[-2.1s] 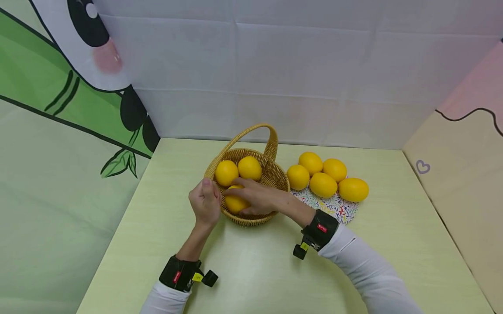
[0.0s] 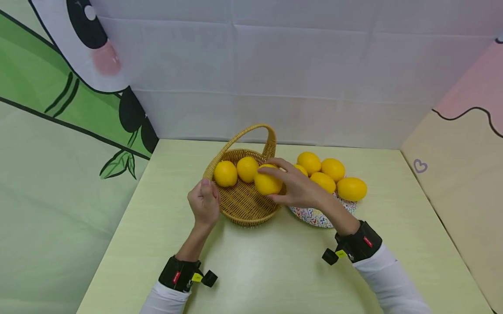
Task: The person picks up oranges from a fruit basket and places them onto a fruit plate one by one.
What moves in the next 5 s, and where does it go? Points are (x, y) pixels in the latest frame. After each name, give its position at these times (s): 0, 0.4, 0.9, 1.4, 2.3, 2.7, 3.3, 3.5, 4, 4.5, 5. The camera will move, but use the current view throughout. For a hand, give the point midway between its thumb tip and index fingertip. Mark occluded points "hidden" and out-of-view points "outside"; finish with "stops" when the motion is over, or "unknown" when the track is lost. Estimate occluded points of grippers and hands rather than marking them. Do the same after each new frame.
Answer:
yellow-orange citrus fruit: (268, 180) (282, 181) (299, 185) (315, 191) (341, 198) (344, 201) (342, 207) stops
right hand: (257, 184) (272, 184) (288, 188) (305, 194) (329, 202) (332, 204) (330, 212) (329, 212) (326, 211) (324, 206) (324, 203)

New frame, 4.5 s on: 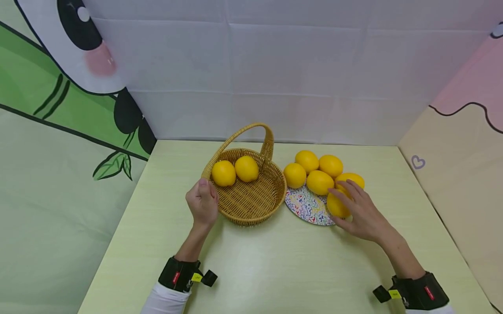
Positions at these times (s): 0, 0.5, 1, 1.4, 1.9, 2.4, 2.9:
right hand: (323, 205) (322, 201) (320, 198) (307, 191) (284, 187) (261, 182) (248, 176)

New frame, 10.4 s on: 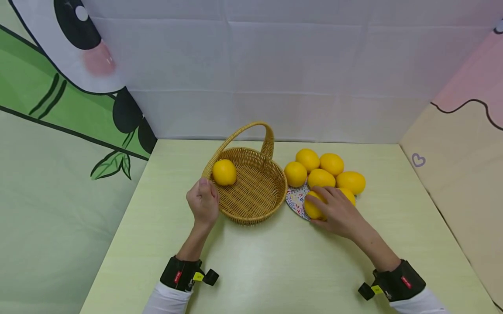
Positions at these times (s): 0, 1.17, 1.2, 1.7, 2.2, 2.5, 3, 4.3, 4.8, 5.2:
right hand: (301, 210) (299, 210) (298, 210) (303, 198) (306, 195) (299, 194) (269, 184) (215, 179) (211, 181) (211, 182)

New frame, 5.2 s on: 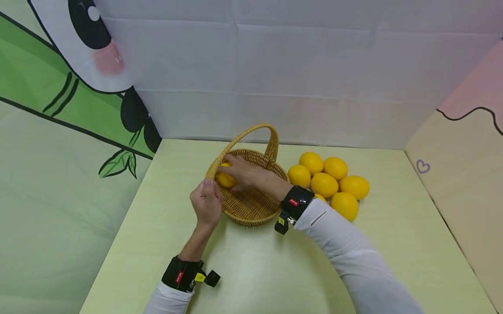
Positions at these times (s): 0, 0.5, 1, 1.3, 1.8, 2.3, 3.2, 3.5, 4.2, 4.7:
yellow-orange citrus fruit: (227, 175) (230, 178) (231, 178) (231, 178) (233, 173) (238, 171) (269, 174) (272, 174) (302, 175) (304, 183)
right hand: (217, 181) (218, 182) (219, 183) (220, 182) (222, 177) (227, 175) (258, 179) (262, 178) (291, 179) (294, 187)

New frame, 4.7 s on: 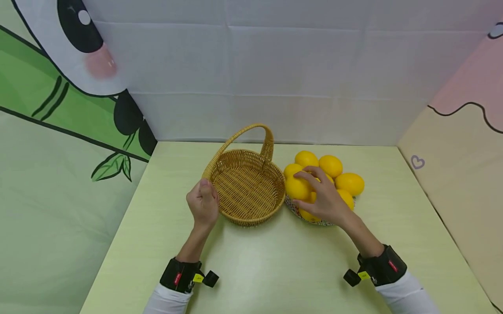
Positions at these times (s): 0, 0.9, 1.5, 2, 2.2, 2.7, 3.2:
yellow-orange citrus fruit: (299, 186) (300, 189) (297, 195) stops
left hand: (203, 189) (204, 189) (204, 189) (203, 190) (203, 189) (203, 188) (200, 172)

